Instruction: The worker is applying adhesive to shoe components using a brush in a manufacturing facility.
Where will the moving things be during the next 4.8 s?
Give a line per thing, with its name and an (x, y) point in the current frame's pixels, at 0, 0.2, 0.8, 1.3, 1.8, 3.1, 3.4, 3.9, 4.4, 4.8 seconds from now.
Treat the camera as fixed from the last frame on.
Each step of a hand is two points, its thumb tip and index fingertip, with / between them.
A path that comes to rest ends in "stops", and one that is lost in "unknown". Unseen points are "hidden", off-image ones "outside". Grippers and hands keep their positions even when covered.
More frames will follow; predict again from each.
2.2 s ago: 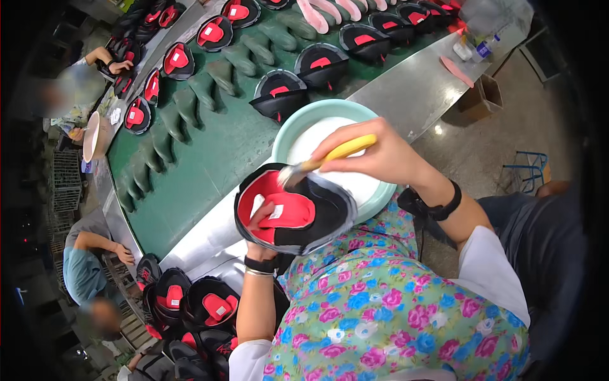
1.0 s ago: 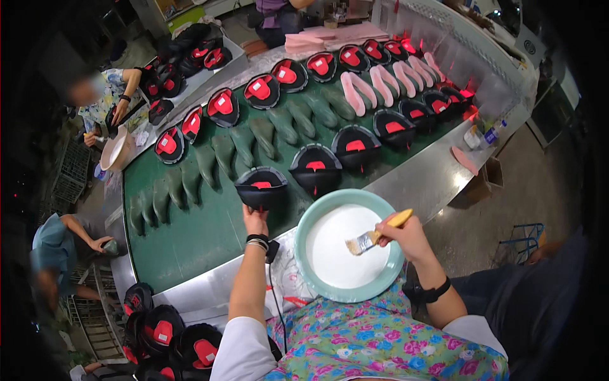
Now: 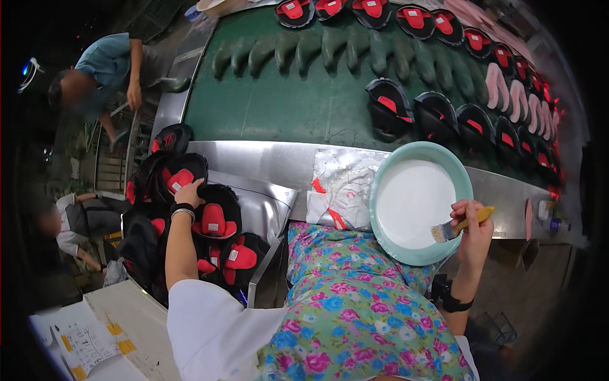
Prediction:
yellow-handled brush: (462, 224) (463, 227) (449, 218) (365, 236) (375, 247) (413, 216) (396, 226) (412, 203) (367, 181) (409, 202)
black shoe upper with red lining: (215, 213) (224, 193) (254, 151) (339, 172) (342, 184) (352, 197) (343, 177) (327, 177) (338, 221) (304, 186)
left hand: (204, 203)/(202, 180) (207, 182)/(204, 170) (268, 174)/(260, 155) (296, 223)/(306, 207) (308, 208)/(302, 175) (327, 194)/(331, 180) (316, 180)/(319, 170) (300, 173)/(307, 163) (320, 214)/(338, 204) (277, 161)/(288, 152)
right hand: (471, 203)/(462, 211) (472, 206)/(462, 214) (444, 203)/(438, 205) (363, 237)/(357, 218) (362, 250)/(360, 236) (410, 210)/(417, 214) (392, 223)/(399, 228) (406, 202)/(412, 201) (363, 192)/(366, 181) (410, 195)/(408, 202)

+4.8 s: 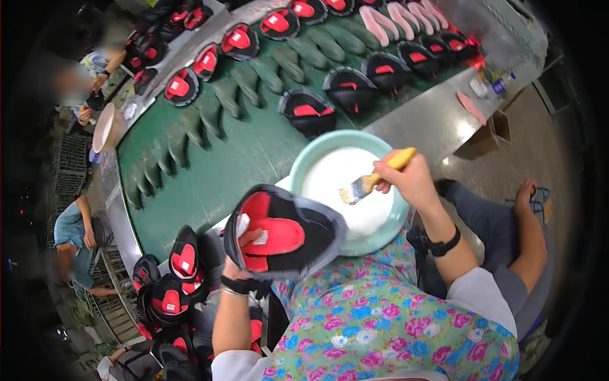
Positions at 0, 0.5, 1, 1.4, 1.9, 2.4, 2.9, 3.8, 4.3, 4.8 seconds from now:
yellow-handled brush: (377, 177) (369, 180) (369, 180) (343, 189) (288, 260) (350, 206) (334, 207) (302, 267) (248, 260) (309, 232)
black shoe upper with red lining: (284, 233) (262, 138) (267, 136) stops
black shoe upper with red lining: (185, 255) (185, 255) (182, 258) (156, 231) (245, 211) (275, 294) (272, 263) (249, 245) (251, 276) (256, 283)
left hand: (248, 229)/(251, 215) (260, 158)/(254, 149) (185, 266)/(174, 269) (159, 253)/(155, 250) (219, 251)/(225, 234) (255, 294)/(254, 279) (260, 279)/(260, 263) (245, 258)/(244, 248) (240, 260)/(254, 249) (237, 265)/(247, 255)
right hand: (374, 172)/(376, 178) (371, 169)/(372, 174) (364, 162)/(360, 173) (318, 191)/(315, 184) (284, 262)/(269, 252) (339, 207)/(345, 205) (334, 214)/(335, 202) (298, 271)/(307, 264) (259, 270)/(250, 257) (305, 224)/(313, 228)

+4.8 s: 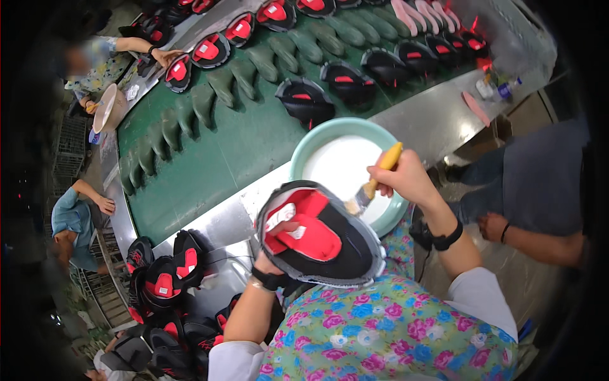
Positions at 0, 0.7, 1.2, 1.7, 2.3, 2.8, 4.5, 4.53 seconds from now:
yellow-handled brush: (374, 179) (373, 163) (348, 176) (292, 224) (281, 287) (345, 192) (295, 248) (296, 247)
black shoe upper with red lining: (320, 234) (254, 133) stops
black shoe upper with red lining: (187, 259) (187, 259) (187, 256) (241, 200) (234, 240) (282, 286) (235, 232) (234, 233)
left hand: (280, 224)/(291, 214) (260, 169)/(265, 172) (186, 271)/(187, 270) (222, 232)/(241, 225) (246, 270)/(234, 249) (267, 281)/(264, 261) (248, 257)/(229, 240) (256, 261)/(229, 244)
right hand: (371, 170)/(377, 177) (379, 147)/(381, 150) (331, 165)/(325, 168) (286, 230)/(263, 210) (280, 289)/(263, 283) (340, 193)/(345, 191) (293, 249)/(294, 245) (294, 248)/(294, 243)

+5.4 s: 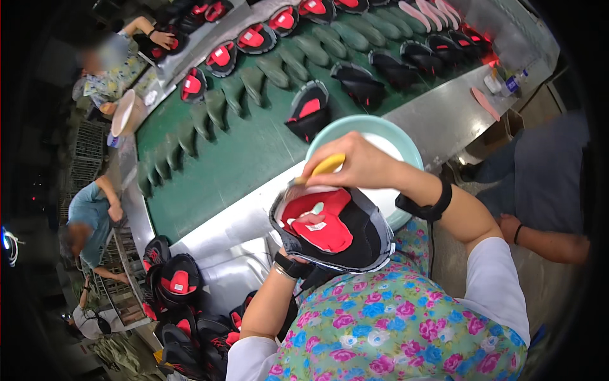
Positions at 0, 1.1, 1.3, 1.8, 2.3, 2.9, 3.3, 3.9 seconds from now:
yellow-handled brush: (314, 174) (366, 180) (360, 173) (325, 188) (262, 235) (312, 239) (355, 189) (316, 190)
black shoe upper with red lining: (330, 225) (263, 145) (259, 142) stops
black shoe upper with red lining: (177, 281) (177, 281) (177, 281) (186, 259) (236, 186) (232, 252) (281, 285) (291, 236)
left hand: (304, 209)/(305, 192) (274, 178)/(272, 185) (189, 221)/(181, 215) (177, 277)/(161, 278) (205, 229)/(177, 210) (240, 274)/(228, 257) (262, 286)/(259, 265) (268, 245)/(270, 231)
right hand: (317, 183)/(310, 174) (365, 164)/(370, 170) (353, 145)/(352, 159) (310, 180)/(306, 180) (262, 240)/(237, 222) (291, 251)/(289, 232) (353, 192)/(356, 188) (317, 202)/(319, 191)

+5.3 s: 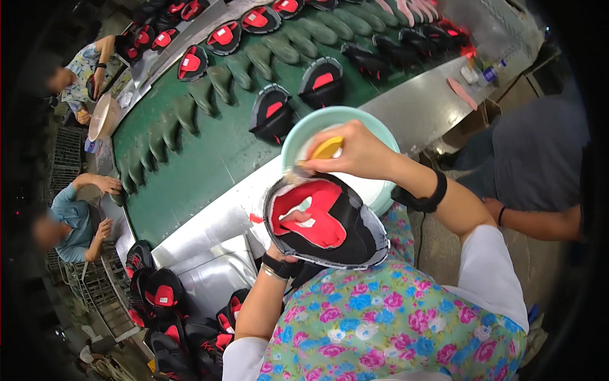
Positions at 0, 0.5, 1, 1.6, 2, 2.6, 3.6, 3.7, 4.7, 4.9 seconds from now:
yellow-handled brush: (314, 160) (362, 146) (353, 143) (343, 158) (340, 168) (272, 226) (332, 180) (332, 180) (308, 216) (302, 214)
black shoe upper with red lining: (324, 220) (214, 168) (230, 134) stops
black shoe upper with red lining: (164, 293) (164, 293) (164, 293) (176, 280) (181, 260) (239, 182) (272, 253) (272, 248) (258, 210) (252, 211)
left hand: (305, 216)/(310, 199) (210, 187)/(211, 176) (223, 179)/(225, 176) (158, 296)/(145, 286) (178, 284)/(152, 277) (223, 223)/(212, 200) (261, 263)/(258, 240) (261, 258)/(258, 237) (245, 226)/(236, 213) (240, 229)/(237, 218)
right hand: (310, 167)/(314, 157) (359, 135)/(364, 142) (351, 127)/(354, 133) (326, 147)/(327, 156) (324, 159)/(324, 166) (273, 223)/(255, 215) (328, 182)/(331, 178) (328, 182)/(331, 178) (299, 217)/(308, 215) (296, 218)/(303, 214)

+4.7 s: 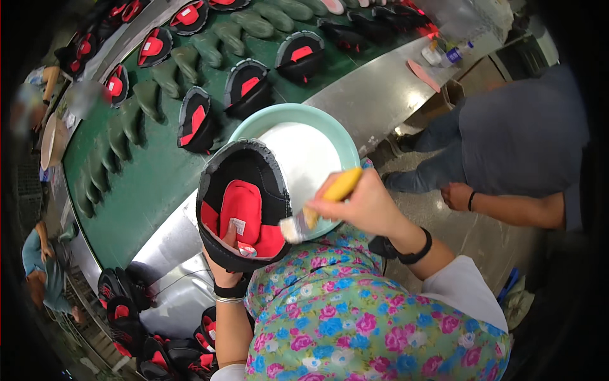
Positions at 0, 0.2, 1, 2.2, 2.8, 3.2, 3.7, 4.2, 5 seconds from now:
yellow-handled brush: (322, 204) (313, 203) (254, 190) (272, 179) (229, 289) (240, 307) (247, 279) (274, 195) (249, 241)
black shoe upper with red lining: (244, 205) (236, 208) (274, 254) (156, 166) stops
black shoe upper with red lining: (136, 286) (136, 286) (136, 286) (123, 293) (153, 274) (151, 294) (167, 283) (212, 298) (195, 266)
left hand: (232, 227)/(217, 212) (227, 232)/(219, 219) (247, 241)/(251, 221) (145, 300)/(130, 298) (202, 307)/(194, 299) (185, 292)/(173, 270) (182, 299)/(173, 285) (203, 302)/(196, 281) (197, 276)/(189, 261)
right hand: (312, 207)/(320, 203) (308, 209)/(313, 203) (252, 199)/(253, 189) (260, 156)/(257, 160) (227, 288)/(199, 283) (221, 298)/(199, 300) (238, 280)/(221, 266) (273, 198)/(274, 192) (243, 245)/(256, 240)

